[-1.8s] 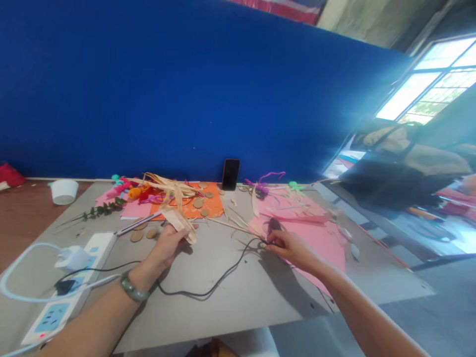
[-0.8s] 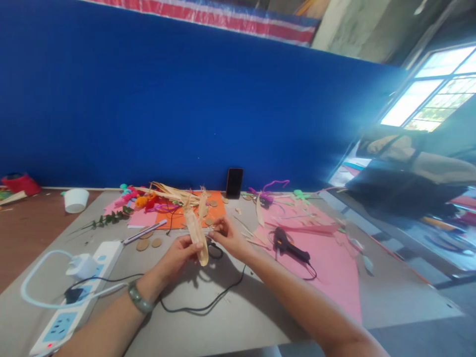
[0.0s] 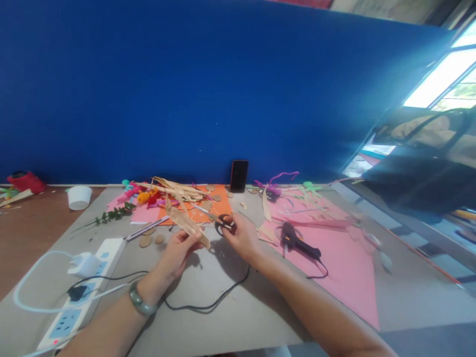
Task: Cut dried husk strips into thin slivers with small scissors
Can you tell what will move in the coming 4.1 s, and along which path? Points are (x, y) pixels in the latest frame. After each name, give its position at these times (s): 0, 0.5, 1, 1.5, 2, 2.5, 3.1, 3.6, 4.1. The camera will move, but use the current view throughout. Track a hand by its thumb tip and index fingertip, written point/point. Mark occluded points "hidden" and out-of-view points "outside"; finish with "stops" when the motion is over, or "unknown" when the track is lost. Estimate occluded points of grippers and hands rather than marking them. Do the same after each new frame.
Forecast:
small black-handled scissors: (218, 220) (218, 232) (220, 229) (215, 232) (217, 227) (221, 233) (221, 239) stops
wide dried corn husk strip: (188, 225) (186, 229) (186, 228) (185, 227) (180, 237) (183, 267) (185, 273) stops
left hand: (202, 233)/(203, 230) (204, 236)/(203, 235) (202, 236)/(200, 233) (199, 233)/(197, 233) (207, 251)/(209, 239) (197, 232)/(195, 230) (202, 237)/(197, 232) (203, 238)/(202, 239) (203, 239)/(201, 240)
right hand: (221, 227)/(223, 224) (205, 242)/(209, 243) (207, 240)/(210, 245) (204, 242)/(212, 248) (222, 238)/(229, 241) (221, 252)/(229, 238) (224, 255)/(238, 246) (226, 253)/(241, 245) (226, 249)/(241, 245)

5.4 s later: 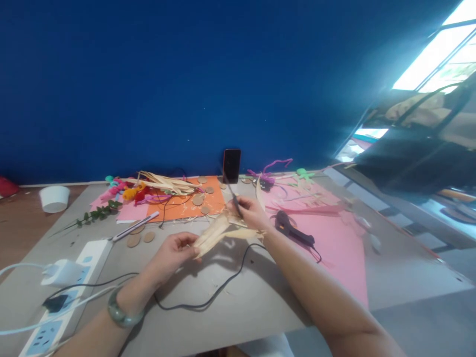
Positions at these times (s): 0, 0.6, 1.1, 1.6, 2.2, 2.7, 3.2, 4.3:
small black-handled scissors: (234, 197) (218, 219) (219, 215) (220, 215) (212, 220) (210, 223) (207, 225) (221, 228)
wide dried corn husk strip: (213, 234) (197, 224) (197, 223) (200, 224) (193, 230) (193, 232) (193, 233) (180, 218)
left hand: (202, 249)/(201, 243) (204, 243)/(193, 248) (201, 242)/(193, 243) (201, 240)/(202, 236) (199, 239)/(204, 238) (201, 242)/(204, 243) (202, 243)/(203, 247) (189, 230)/(189, 229)
right hand: (227, 204)/(231, 208) (203, 230)/(208, 232) (205, 229)/(210, 234) (207, 227)/(213, 233) (201, 234)/(208, 238) (200, 237)/(206, 242) (199, 240)/(205, 242) (225, 250)/(233, 236)

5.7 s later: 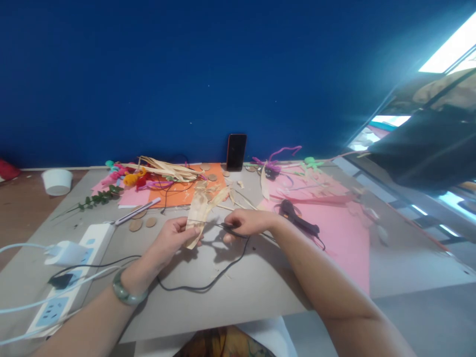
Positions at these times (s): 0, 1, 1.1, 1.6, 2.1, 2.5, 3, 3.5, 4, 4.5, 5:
small black-handled scissors: (219, 225) (218, 225) (218, 225) (218, 226) (219, 227) (219, 226) (218, 208) (204, 216) (210, 211) (211, 211) (213, 208)
wide dried corn husk strip: (198, 216) (197, 217) (197, 217) (196, 220) (199, 225) (199, 225) (197, 231) (195, 226) (200, 222) stops
left hand: (201, 229)/(201, 229) (202, 230)/(201, 232) (201, 230)/(201, 233) (203, 233)/(202, 235) (205, 236)/(205, 237) (207, 236)/(207, 237) (204, 228)/(203, 231) (202, 224)/(200, 229) (199, 223)/(194, 233) (206, 229)/(203, 235) (204, 226)/(204, 232)
right hand: (226, 242)/(237, 235) (223, 239)/(239, 231) (224, 239)/(240, 231) (225, 239)/(240, 230) (227, 239)/(239, 232) (227, 237)/(240, 231) (215, 221)/(231, 221) (202, 229)/(211, 232) (205, 223)/(213, 227) (205, 223)/(214, 226) (206, 219)/(212, 223)

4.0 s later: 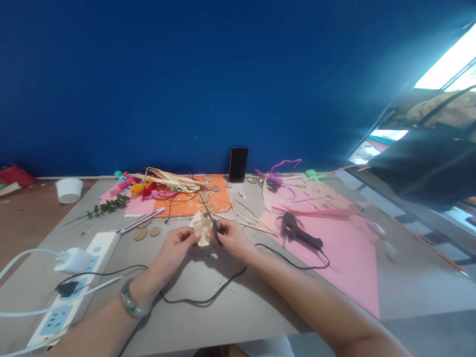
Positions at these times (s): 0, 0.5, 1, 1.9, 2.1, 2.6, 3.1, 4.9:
wide dried corn husk strip: (202, 232) (203, 232) (204, 230) (202, 231) (202, 231) (201, 232) (201, 231) (192, 222)
left hand: (202, 233)/(196, 244) (208, 240)/(205, 246) (206, 237)/(206, 242) (209, 241)/(208, 238) (209, 241)/(209, 239) (207, 240)/(206, 236) (206, 240)/(205, 237) (197, 230)/(192, 228)

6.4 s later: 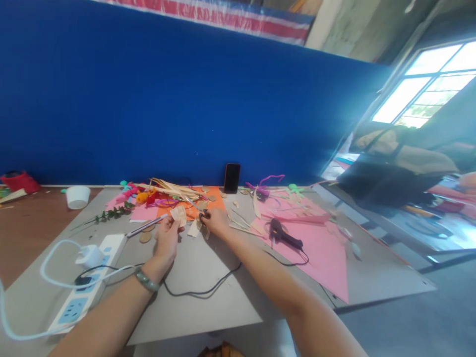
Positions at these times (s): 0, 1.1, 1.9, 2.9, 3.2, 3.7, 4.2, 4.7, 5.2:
small black-handled scissors: (203, 213) (208, 211) (214, 217) (212, 215) (214, 215) (238, 214) (233, 216) (229, 218) (233, 216)
wide dried corn husk strip: (178, 215) (201, 231) (200, 228) (203, 229) (206, 232) (202, 230) (211, 234) (209, 234) (207, 236)
left hand: (182, 218)/(180, 218) (203, 237)/(195, 232) (202, 231)/(196, 230) (206, 234)/(202, 233) (207, 239)/(204, 237) (204, 233)/(199, 233) (208, 242)/(204, 242) stops
right hand: (202, 216)/(206, 221) (208, 218)/(215, 220) (205, 222)/(211, 229) (207, 224)/(210, 228) (212, 222)/(215, 227) (219, 221)/(232, 211) (220, 223)/(228, 214) (216, 230)/(224, 214) (219, 225)/(226, 214)

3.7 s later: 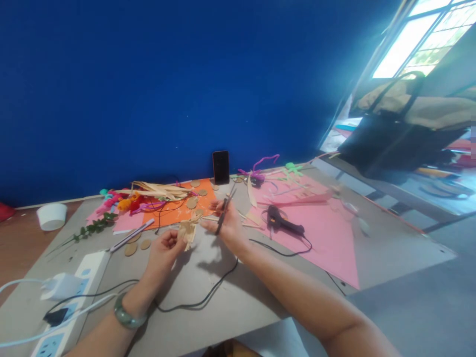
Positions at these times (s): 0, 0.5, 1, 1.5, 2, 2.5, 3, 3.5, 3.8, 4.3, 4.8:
small black-handled scissors: (224, 211) (218, 215) (214, 218) (218, 215) (226, 201) (218, 225) (217, 230) (216, 235) stops
wide dried corn husk strip: (187, 234) (196, 239) (194, 239) (194, 241) (185, 233) (176, 228) (186, 238) (193, 242) (193, 242) (192, 242) (190, 241)
left hand: (190, 238)/(185, 238) (195, 248)/(192, 247) (193, 247)/(192, 244) (194, 247)/(192, 247) (187, 239)/(187, 236) (179, 232)/(178, 230) (188, 240)/(186, 239) (193, 247)/(191, 247) stops
right hand: (203, 223)/(218, 209) (202, 227)/(213, 213) (198, 236)/(209, 214) (202, 229)/(211, 213) (211, 207)/(218, 205) (218, 244)/(232, 231) (219, 250)/(231, 238) (219, 253)/(229, 243) (219, 251)/(229, 243) (218, 249)/(231, 242) (215, 247)/(230, 239)

